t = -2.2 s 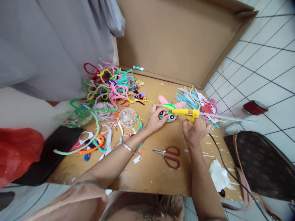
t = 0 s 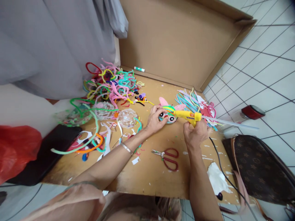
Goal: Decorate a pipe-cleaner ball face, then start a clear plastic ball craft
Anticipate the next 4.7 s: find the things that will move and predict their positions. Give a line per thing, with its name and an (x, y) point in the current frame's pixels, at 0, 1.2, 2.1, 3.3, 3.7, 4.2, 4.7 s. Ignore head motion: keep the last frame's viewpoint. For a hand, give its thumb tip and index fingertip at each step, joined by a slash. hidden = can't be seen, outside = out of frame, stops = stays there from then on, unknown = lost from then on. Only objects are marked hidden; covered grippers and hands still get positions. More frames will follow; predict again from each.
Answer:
yellow hot glue gun: (190, 116) (187, 112) (185, 112) (201, 116) (207, 138) stops
left hand: (168, 118)/(166, 114) (166, 114)/(166, 114) (167, 116)/(167, 117) (167, 115)/(166, 116) (165, 114)/(165, 116) (166, 114)/(165, 116) (165, 112)/(164, 114)
right hand: (190, 123)/(191, 123) (187, 119)/(188, 120) (186, 119)/(188, 118) (195, 123)/(202, 122) (202, 141)/(208, 142) (183, 117)/(187, 115) (174, 118)/(183, 110)

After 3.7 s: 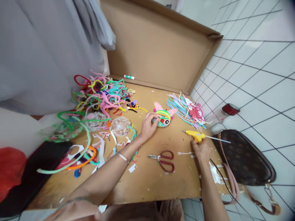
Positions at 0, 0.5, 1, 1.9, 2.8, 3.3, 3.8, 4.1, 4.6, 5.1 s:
left hand: (158, 119)/(157, 120) (158, 118)/(157, 120) (157, 116)/(156, 119) (157, 118)/(156, 120) (157, 117)/(154, 118) (157, 118)/(151, 115) (156, 118)/(150, 116) (156, 118)/(150, 116) (156, 118)/(154, 119) (154, 119)/(157, 120)
right hand: (194, 140)/(199, 140) (174, 120)/(177, 117) (166, 121)/(173, 113) (164, 119)/(172, 113) stops

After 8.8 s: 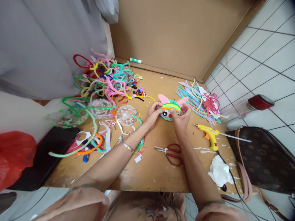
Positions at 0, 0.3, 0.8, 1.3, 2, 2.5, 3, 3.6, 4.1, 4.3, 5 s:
left hand: (164, 111)/(161, 107) (164, 111)/(161, 107) (163, 111)/(160, 107) (165, 111)/(161, 108) (170, 110)/(160, 107) (166, 108)/(158, 106) (167, 109)/(158, 107) (168, 110)/(159, 107) (168, 111)/(159, 108) (168, 111)/(159, 107) (167, 108)/(156, 106)
right hand: (171, 109)/(183, 105) (171, 109)/(183, 105) (171, 110)/(183, 105) (172, 110)/(183, 105) (172, 110)/(183, 105) (180, 108)/(185, 105) (173, 111)/(184, 104) (174, 109)/(183, 105) (172, 110)/(182, 105) (171, 110)/(182, 104) (177, 108)/(185, 105)

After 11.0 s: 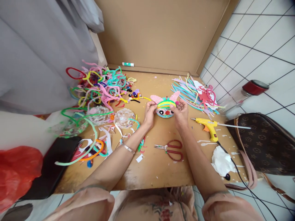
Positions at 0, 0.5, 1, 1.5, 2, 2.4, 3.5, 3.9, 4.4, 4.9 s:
left hand: (157, 105)/(153, 105) (159, 109)/(154, 105) (159, 109)/(154, 105) (158, 109)/(154, 105) (159, 108)/(154, 105) (159, 108)/(153, 105) (157, 105)/(154, 105) (167, 111)/(156, 101) stops
right hand: (170, 104)/(180, 101) (169, 105)/(180, 101) (169, 105)/(179, 100) (169, 105)/(179, 100) (169, 105)/(178, 100) (170, 104)/(178, 100) (179, 101)/(177, 102) (173, 109)/(177, 103) (170, 111)/(175, 105) (181, 106)/(180, 101)

